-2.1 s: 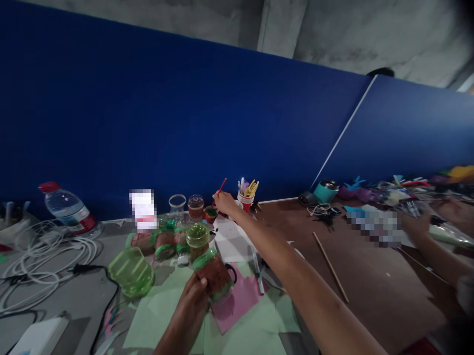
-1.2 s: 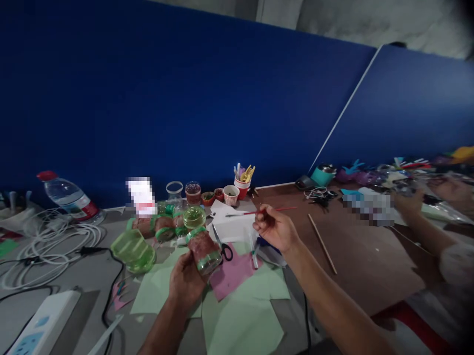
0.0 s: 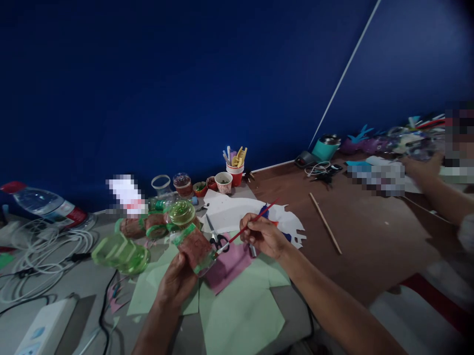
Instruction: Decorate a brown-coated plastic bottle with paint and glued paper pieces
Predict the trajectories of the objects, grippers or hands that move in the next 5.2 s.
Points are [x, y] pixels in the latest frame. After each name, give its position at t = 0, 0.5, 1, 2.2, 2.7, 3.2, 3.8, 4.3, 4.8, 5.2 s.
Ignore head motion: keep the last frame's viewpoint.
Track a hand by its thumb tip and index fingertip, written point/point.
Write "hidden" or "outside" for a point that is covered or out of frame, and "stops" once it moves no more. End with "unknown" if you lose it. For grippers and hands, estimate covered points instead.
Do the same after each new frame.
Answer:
left hand: [183, 254]/[188, 243] [181, 254]/[189, 237] [182, 255]/[194, 237] [177, 259]/[193, 242] [182, 260]/[198, 240] [187, 255]/[196, 244] [187, 255]/[194, 245] [184, 257]/[197, 240] [177, 257]/[196, 239] [173, 248]/[197, 236]

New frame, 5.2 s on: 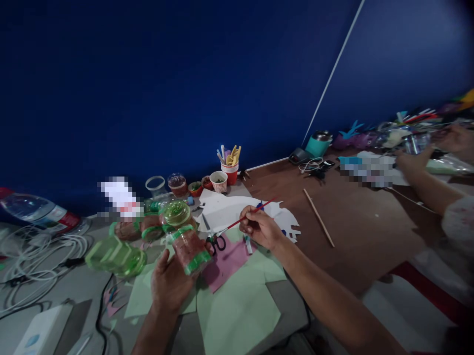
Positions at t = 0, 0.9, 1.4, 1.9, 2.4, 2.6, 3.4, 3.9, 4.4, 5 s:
left hand: [168, 249]/[191, 236] [188, 254]/[195, 243] [180, 255]/[191, 239] unknown
right hand: [246, 217]/[246, 217] [246, 222]/[245, 224] [248, 220]/[247, 221] [245, 221]/[245, 222] [247, 223]/[246, 225] [244, 227]/[244, 228] [244, 226]/[243, 227] [244, 222]/[244, 224] [248, 218]/[248, 219] [253, 211]/[251, 211]

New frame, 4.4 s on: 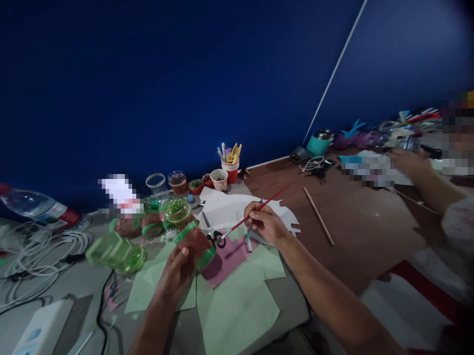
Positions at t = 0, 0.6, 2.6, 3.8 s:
red paintbrush: [253, 213] [252, 209] [210, 169] [217, 175]
left hand: [187, 247]/[193, 234] [190, 251]/[196, 235] [191, 250]/[187, 231] [198, 253]/[194, 232]
right hand: [248, 215]/[248, 217] [254, 208]/[251, 209] [194, 177]/[198, 179] [234, 236]/[232, 232]

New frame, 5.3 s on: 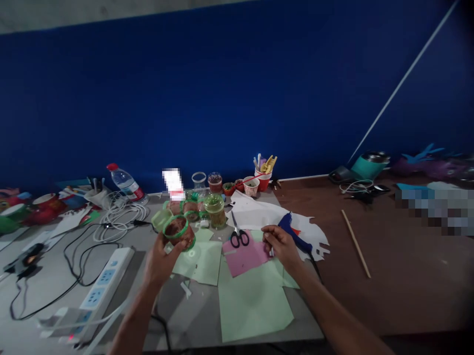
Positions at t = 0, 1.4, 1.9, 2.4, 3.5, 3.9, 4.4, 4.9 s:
brown-coated bottle with green rims: [179, 234] [160, 261] [165, 257] stops
small light green paper sheet: [199, 261] [228, 224] [244, 248] [260, 247] stops
pink paper petal cutout: hidden [198, 274] [198, 274] [198, 274] [204, 254] [206, 260] [209, 248] [218, 268]
pink paper petal cutout: hidden hidden hidden hidden [198, 253] [199, 256] [203, 258] [203, 264]
light green paper petal cutout: hidden [194, 262] [194, 262] [194, 262] [201, 249] [201, 246] [211, 235] [200, 239]
left hand: [183, 239]/[176, 229] [164, 265]/[155, 254] [169, 262]/[160, 252] [163, 269]/[143, 253] [204, 255]/[205, 259] [206, 256]/[207, 258] [202, 258]/[199, 269] [197, 255]/[197, 261]
right hand: [264, 232]/[262, 232] [236, 232]/[224, 231] [264, 265]/[251, 251] [206, 270]/[204, 260] [213, 253]/[208, 253] [211, 250]/[210, 247] [225, 232]/[230, 240] [225, 241]/[221, 234]

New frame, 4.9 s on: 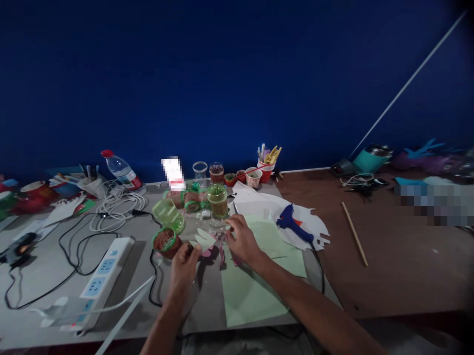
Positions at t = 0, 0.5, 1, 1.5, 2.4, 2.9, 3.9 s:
pink paper petal cutout: [222, 257] [222, 257] [235, 271] [231, 261] [220, 232] [223, 230] [218, 237]
pink paper petal cutout: [207, 253] [206, 252] [212, 242] hidden hidden hidden hidden
left hand: [201, 245]/[200, 251] [200, 245]/[196, 258] [205, 240]/[205, 238] [221, 258]/[221, 243] [216, 243]/[207, 232] [217, 242]/[218, 244] [213, 243]/[215, 247]
right hand: [229, 231]/[224, 225] [221, 243]/[218, 241] [239, 258]/[234, 257] [227, 250]/[229, 248] [221, 239]/[223, 243] [225, 234]/[228, 236] [225, 232]/[226, 239]

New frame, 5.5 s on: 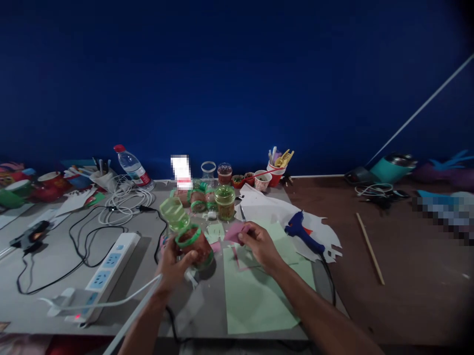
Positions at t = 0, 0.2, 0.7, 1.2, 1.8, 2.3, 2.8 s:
brown-coated bottle with green rims: [195, 248] [213, 245] [234, 243] [232, 243] [215, 229] [216, 232] [221, 234]
pink paper petal cutout: [235, 233] [240, 227] [243, 224] [240, 224] [238, 228] hidden hidden
left hand: [195, 249]/[188, 235] [213, 247]/[210, 238] [235, 240]/[230, 233] [233, 239]/[228, 233] [211, 227]/[211, 224] [207, 229]/[214, 221] [214, 232]/[219, 227]
right hand: [238, 234]/[244, 239] [243, 228]/[249, 232] [252, 224]/[251, 225] [248, 225]/[248, 227] [243, 229]/[242, 217] [240, 231]/[238, 219] [307, 243]/[306, 229]

